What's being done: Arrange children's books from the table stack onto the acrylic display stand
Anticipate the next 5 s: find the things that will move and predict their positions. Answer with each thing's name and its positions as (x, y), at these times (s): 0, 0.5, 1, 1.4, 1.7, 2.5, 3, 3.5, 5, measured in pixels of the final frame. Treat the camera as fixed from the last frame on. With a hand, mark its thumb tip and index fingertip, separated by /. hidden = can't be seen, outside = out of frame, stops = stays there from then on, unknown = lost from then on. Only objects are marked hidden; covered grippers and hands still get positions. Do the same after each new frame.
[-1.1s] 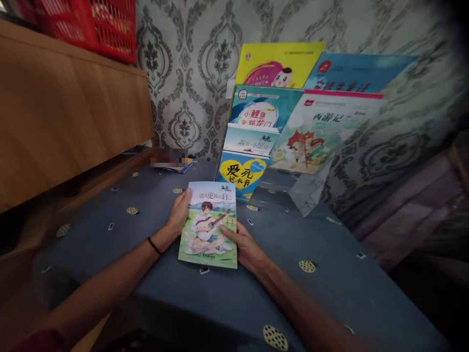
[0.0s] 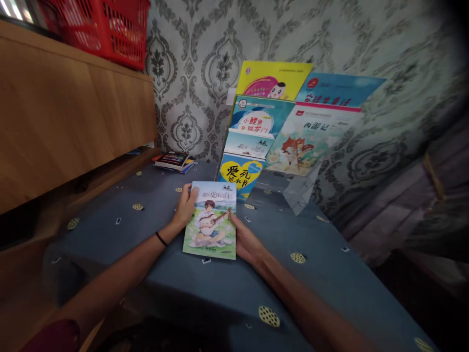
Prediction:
paperback with boy playing guitar on cover: (212, 220) (214, 217) (210, 200) (203, 198) (203, 199) (204, 201) (208, 205) (213, 203) (223, 208)
right hand: (225, 212)/(213, 210) (230, 209)/(216, 206) (224, 192)/(208, 192) (211, 187)/(198, 188) (211, 188)/(198, 190) (223, 164)/(222, 162) (220, 193)/(213, 191) (219, 201)/(212, 196) (234, 221)/(223, 214)

